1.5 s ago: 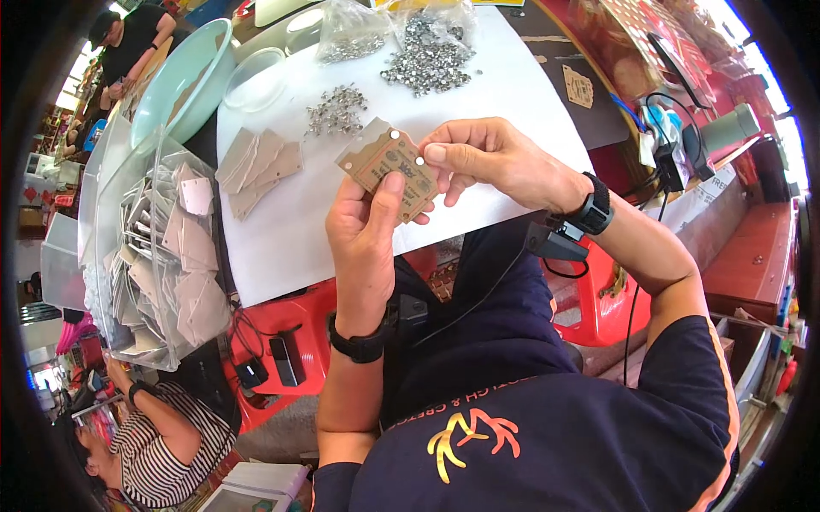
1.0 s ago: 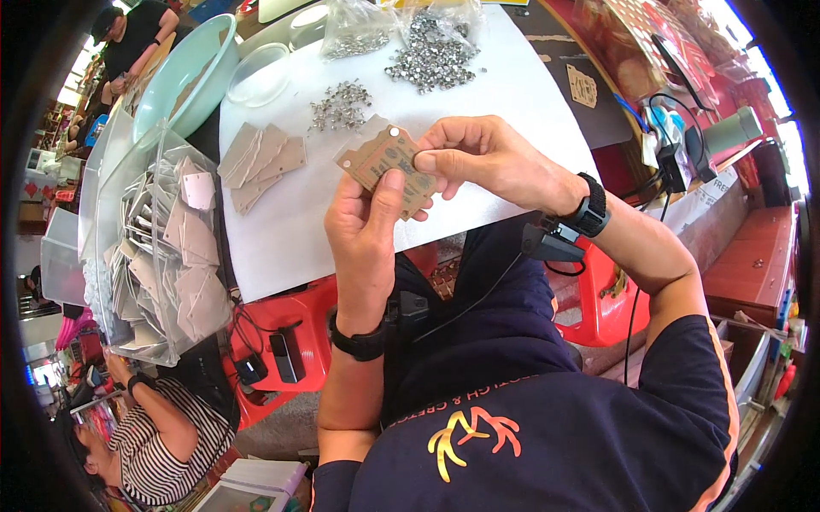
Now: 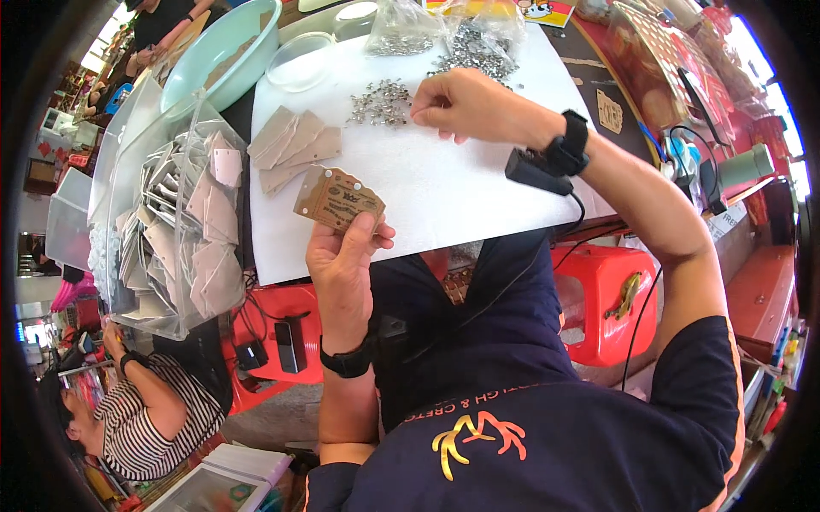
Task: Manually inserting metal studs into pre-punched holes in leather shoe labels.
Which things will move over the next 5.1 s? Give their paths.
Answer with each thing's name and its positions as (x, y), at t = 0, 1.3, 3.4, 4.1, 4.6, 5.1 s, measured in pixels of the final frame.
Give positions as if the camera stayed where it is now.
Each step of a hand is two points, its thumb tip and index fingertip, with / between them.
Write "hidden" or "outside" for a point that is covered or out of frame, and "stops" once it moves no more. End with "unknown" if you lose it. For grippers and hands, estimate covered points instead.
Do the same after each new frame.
brown printed leather label with backing and studs: (340, 201) (341, 195) (345, 169) (365, 150) (355, 147) (360, 142)
left hand: (364, 217)/(366, 203) (365, 213)/(366, 199) (368, 182)/(369, 169) (388, 161)/(386, 149) (379, 158)/(380, 142) (384, 151)/(378, 136)
right hand: (417, 117)/(422, 122) (392, 125)/(395, 118) (402, 131)/(413, 141) (410, 149)/(411, 168) (405, 145)/(400, 157) (410, 142)/(413, 153)

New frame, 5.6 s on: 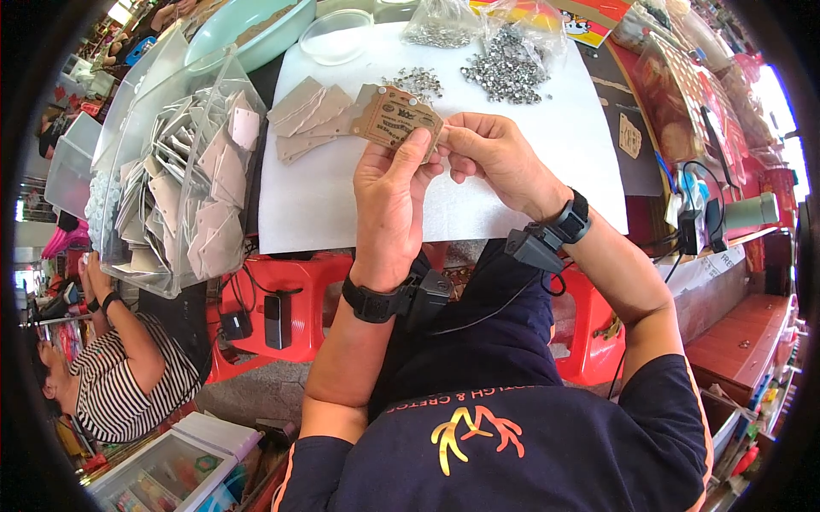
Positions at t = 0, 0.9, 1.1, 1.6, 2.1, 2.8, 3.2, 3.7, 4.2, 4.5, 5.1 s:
brown printed leather label with backing and studs: (398, 122) (402, 123) (403, 122) (400, 122) (394, 133) (398, 138) (397, 137) (397, 137) (397, 136) (400, 138) (415, 134)
small silver stud cap: hidden hidden hidden hidden hidden hidden hidden hidden hidden (507, 128) (494, 139)
left hand: (418, 131)/(422, 122) (422, 134)/(427, 128) (423, 139)/(429, 126) (425, 137)/(427, 124) (416, 146)/(407, 123) (417, 150)/(413, 131) (414, 152)/(413, 134) (416, 149)/(413, 132) (417, 151)/(413, 132) (418, 152)/(415, 135) (432, 149)/(430, 133)
right hand: (444, 129)/(434, 143) (452, 132)/(440, 147) (451, 132)/(440, 142) (452, 128)/(438, 138) (441, 141)/(440, 150) (559, 86)/(561, 92) (554, 99)/(559, 97) (528, 112)/(526, 125) (520, 110)/(518, 119) (517, 123)/(511, 135) (510, 133)/(500, 148)

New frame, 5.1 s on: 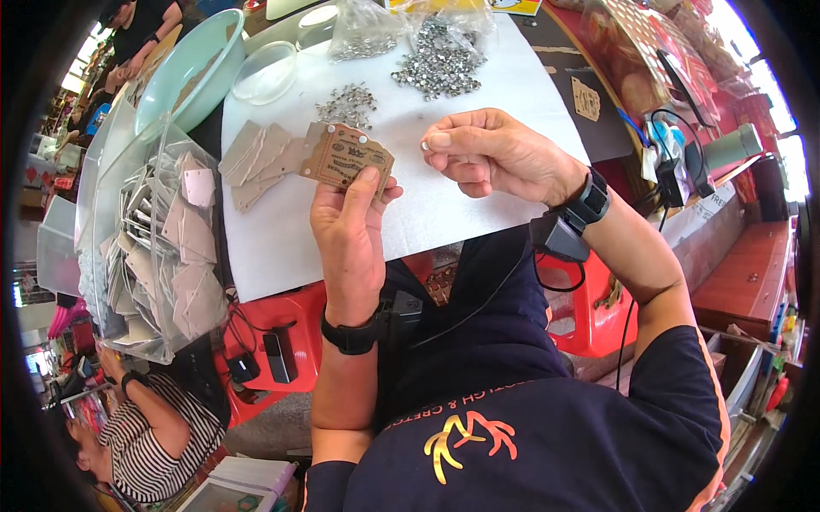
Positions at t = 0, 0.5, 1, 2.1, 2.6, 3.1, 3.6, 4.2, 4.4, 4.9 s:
brown printed leather label with backing and studs: (348, 159) (350, 152) (346, 156) (343, 166) (341, 167) (346, 164) (345, 168) (350, 169) (355, 172) (374, 166)
small silver stud cap: (424, 146) (407, 162) (390, 158) (381, 163) hidden hidden hidden hidden hidden hidden
left hand: (369, 170)/(364, 153) (375, 162)/(367, 142) (374, 164)/(365, 140) (373, 171)/(359, 145) (365, 166)/(363, 147) (375, 168)/(356, 139) (374, 172)/(357, 147) (379, 176)/(369, 150) (387, 177)/(373, 149) (401, 172)/(396, 149)
right hand: (439, 135)/(434, 153) (413, 164)/(412, 169) (402, 155)/(401, 161) (397, 173)/(396, 160) (399, 162)/(394, 160) (397, 165)/(395, 161) (395, 161)/(393, 156) (397, 166)/(398, 162) (399, 172)/(398, 175) (416, 167)/(416, 173)

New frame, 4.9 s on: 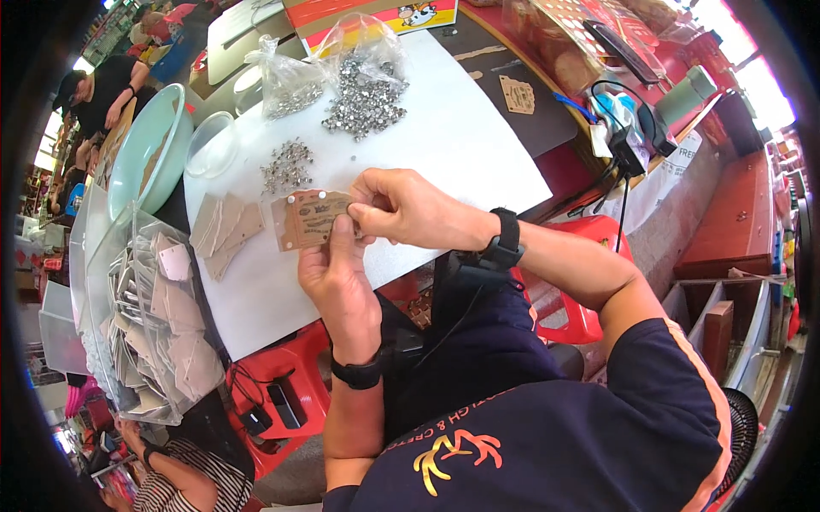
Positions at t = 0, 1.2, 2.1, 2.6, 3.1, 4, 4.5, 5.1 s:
brown printed leather label with backing and studs: (315, 218) (441, 160) (532, 129) (532, 127) (528, 92) hidden hidden hidden
brown printed leather label: (518, 95) (518, 95) (518, 95) (518, 95) (517, 94) (516, 92) (508, 97) (267, 288)
left hand: (339, 218)/(331, 197) (333, 233)/(336, 216) (336, 233)/(341, 221) (334, 237)/(337, 225) (337, 236)/(340, 225) (335, 234)/(340, 222) (343, 230)/(348, 218) (321, 275)/(247, 252)
right hand: (353, 209)/(357, 213) (477, 144)/(473, 153) (551, 122)/(556, 126) (548, 122)/(555, 113) (553, 88)/(558, 88) (505, 95)/(515, 75) (510, 71)/(517, 77) (269, 251)/(288, 246)

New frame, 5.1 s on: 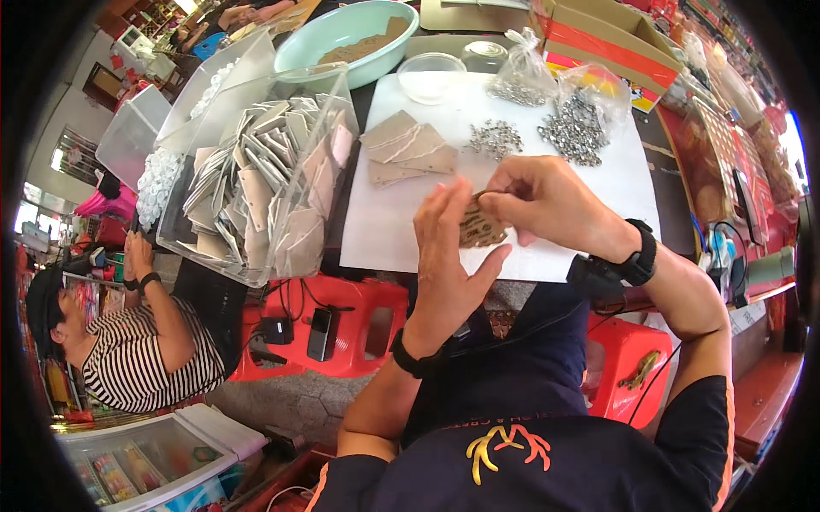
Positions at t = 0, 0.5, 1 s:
brown printed leather label: (479, 224) (390, 229) (391, 242)
left hand: (495, 244)/(461, 184) (393, 237)/(398, 208) (348, 228)/(407, 212)
right hand: (490, 198)/(500, 204) (437, 185)/(443, 164) (449, 172)/(445, 156)

